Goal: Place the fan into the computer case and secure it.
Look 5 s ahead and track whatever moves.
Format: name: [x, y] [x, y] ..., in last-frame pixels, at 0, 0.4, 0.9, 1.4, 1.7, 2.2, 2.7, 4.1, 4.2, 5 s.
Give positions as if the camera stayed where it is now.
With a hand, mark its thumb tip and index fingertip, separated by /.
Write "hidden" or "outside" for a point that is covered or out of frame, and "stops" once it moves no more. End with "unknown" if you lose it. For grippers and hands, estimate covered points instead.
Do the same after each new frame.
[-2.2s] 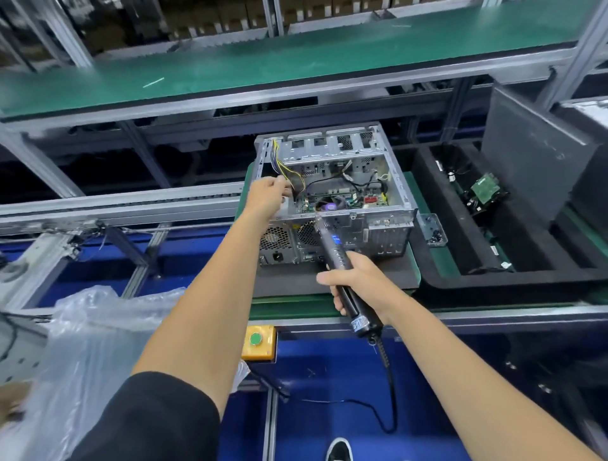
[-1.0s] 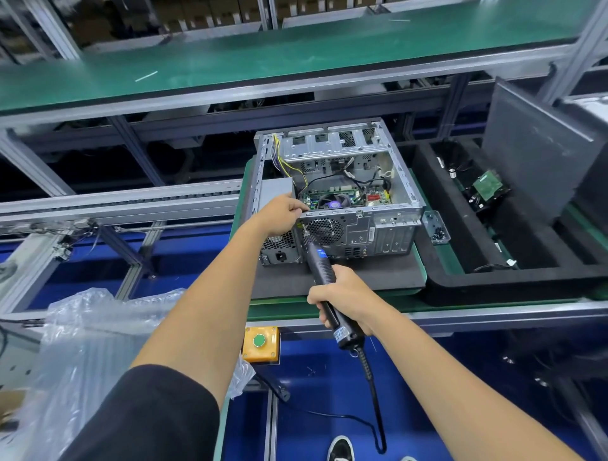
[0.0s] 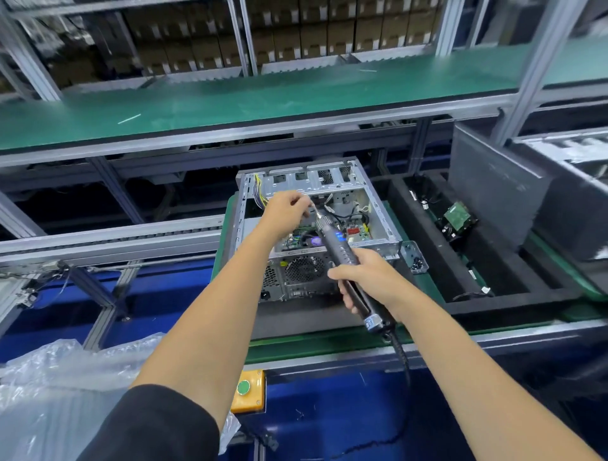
black electric screwdriver: [348, 268] [438, 236] [452, 230] [443, 230] [444, 231] [444, 230] [444, 231] [422, 199] [409, 202] [367, 290]
left hand: [305, 196]/[311, 210] [400, 196]/[397, 206] [406, 210]/[410, 215] [405, 237]/[405, 240] [404, 239]/[404, 241] [398, 225]/[400, 226] [403, 235]/[403, 239] [387, 150]/[389, 156] [375, 149]/[379, 157] [336, 215]/[331, 224]
right hand: [328, 273]/[337, 268] [420, 240]/[426, 235] [440, 228]/[441, 225] [437, 232]/[436, 231] [436, 231]/[436, 231] [436, 231]/[436, 231] [436, 230]/[436, 231] [407, 206]/[410, 198] [393, 210]/[397, 200] [348, 305]/[350, 284]

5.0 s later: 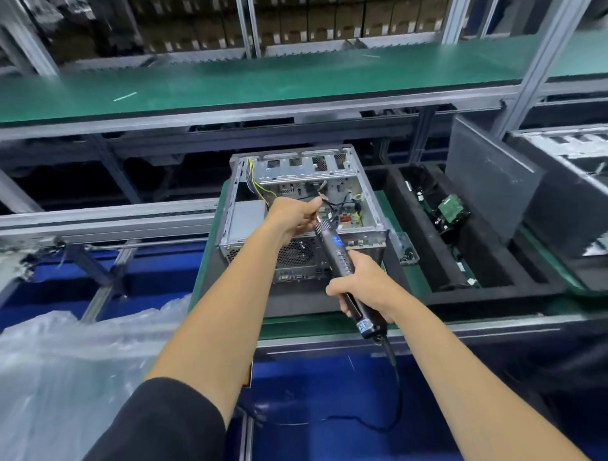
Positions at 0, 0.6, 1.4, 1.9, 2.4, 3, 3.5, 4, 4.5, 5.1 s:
black electric screwdriver: [347, 276] [343, 326] [340, 327] [335, 325] [334, 324] [451, 229] [462, 224] [435, 223] stops
left hand: [322, 201]/[317, 210] [305, 219]/[300, 233] [300, 219]/[292, 239] [299, 220]/[292, 238] [299, 221]/[293, 238] [409, 160]/[409, 173] [409, 216]/[414, 221] [398, 241]/[400, 238] [404, 247]/[404, 247] [408, 221]/[404, 220]
right hand: [328, 289]/[331, 269] [327, 343]/[337, 326] [323, 338]/[332, 323] [321, 336]/[329, 321] [315, 334]/[325, 320] [433, 233]/[440, 229] [451, 226]/[453, 218] [428, 225]/[428, 224] stops

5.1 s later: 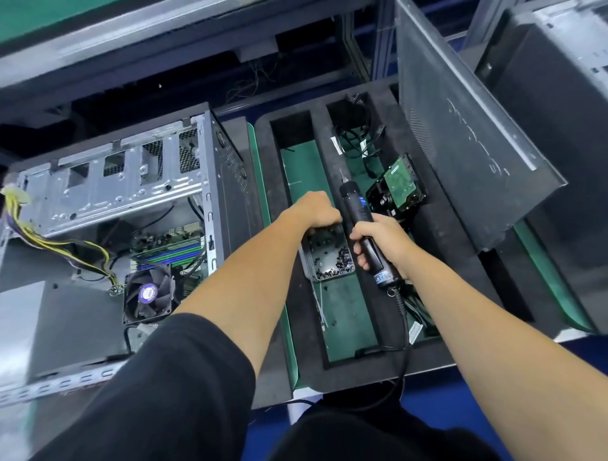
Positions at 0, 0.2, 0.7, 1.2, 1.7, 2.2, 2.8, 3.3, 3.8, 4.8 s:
left hand: [333, 218]/[323, 223] [328, 219]/[321, 223] [320, 237]/[320, 229] [320, 245]/[328, 236] [325, 250]/[324, 240] [313, 231]/[318, 225] [315, 218]/[317, 214] [317, 231]/[324, 227] [324, 252]/[331, 246] [328, 188]/[331, 196]

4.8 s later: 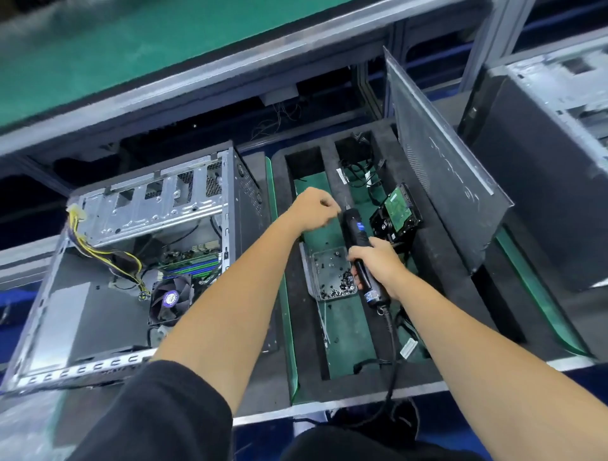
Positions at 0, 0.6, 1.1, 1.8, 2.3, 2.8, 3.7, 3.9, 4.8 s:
black electric screwdriver: [364, 255] [329, 268] [257, 334] outside outside outside outside outside outside
left hand: [330, 211]/[333, 218] [282, 184]/[286, 190] [203, 207]/[208, 220] [36, 372]/[39, 391] [89, 423]/[94, 429] [117, 413]/[122, 408] [119, 394]/[127, 394] [114, 401]/[116, 404] outside
right hand: [349, 259]/[355, 254] [306, 289]/[316, 266] [230, 360]/[242, 334] outside outside outside outside outside outside

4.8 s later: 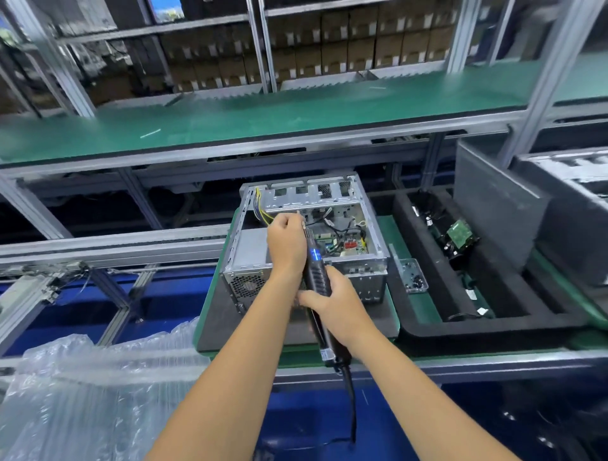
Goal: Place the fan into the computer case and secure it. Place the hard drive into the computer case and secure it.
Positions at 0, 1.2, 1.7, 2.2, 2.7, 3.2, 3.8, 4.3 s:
black electric screwdriver: [320, 295] [475, 215] [478, 211] [481, 155] [380, 161] [361, 182] [370, 183] [369, 181]
hard drive with green circuit board: [460, 237] hidden hidden [424, 158] [340, 171] [339, 195] [342, 180] [329, 222]
left hand: [299, 217]/[300, 227] [447, 209]/[450, 208] unknown
right hand: [298, 297]/[306, 287] [461, 214]/[467, 214] [466, 208]/[470, 209] [465, 155]/[473, 154] [362, 140]/[360, 156] [341, 165]/[339, 175] [353, 184]/[358, 183] [358, 164]/[356, 177]

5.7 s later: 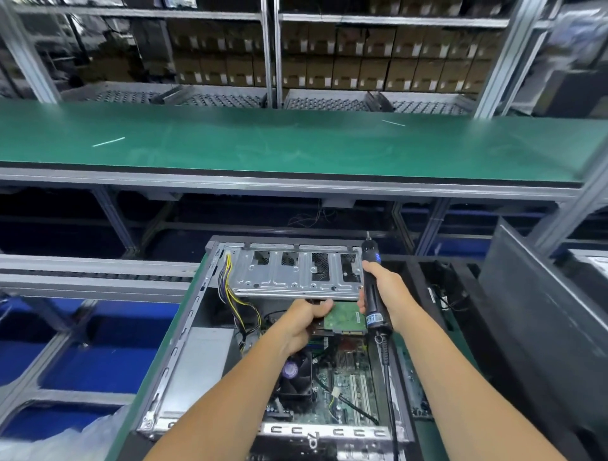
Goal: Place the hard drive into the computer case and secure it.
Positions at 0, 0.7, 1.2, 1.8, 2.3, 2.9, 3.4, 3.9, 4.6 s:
black electric screwdriver: [374, 287] [371, 286] [371, 286] [491, 359] [489, 380] [483, 372] [492, 313] [426, 196] [388, 195]
hard drive with green circuit board: [342, 316] [340, 303] [334, 299] hidden hidden hidden hidden hidden hidden
left hand: [335, 305]/[337, 308] [332, 305]/[329, 305] [339, 306]/[333, 330] [457, 322]/[453, 335] [422, 360]/[422, 358] [423, 356]/[423, 358] [435, 268]/[446, 278] [362, 219]/[369, 235] [333, 263]/[339, 261]
right hand: [358, 264]/[359, 278] [357, 265]/[356, 281] [357, 264]/[356, 279] [466, 346]/[477, 354] [472, 371]/[478, 373] [464, 364]/[468, 366] [477, 288]/[461, 284] [407, 184]/[409, 206] [377, 165]/[376, 190]

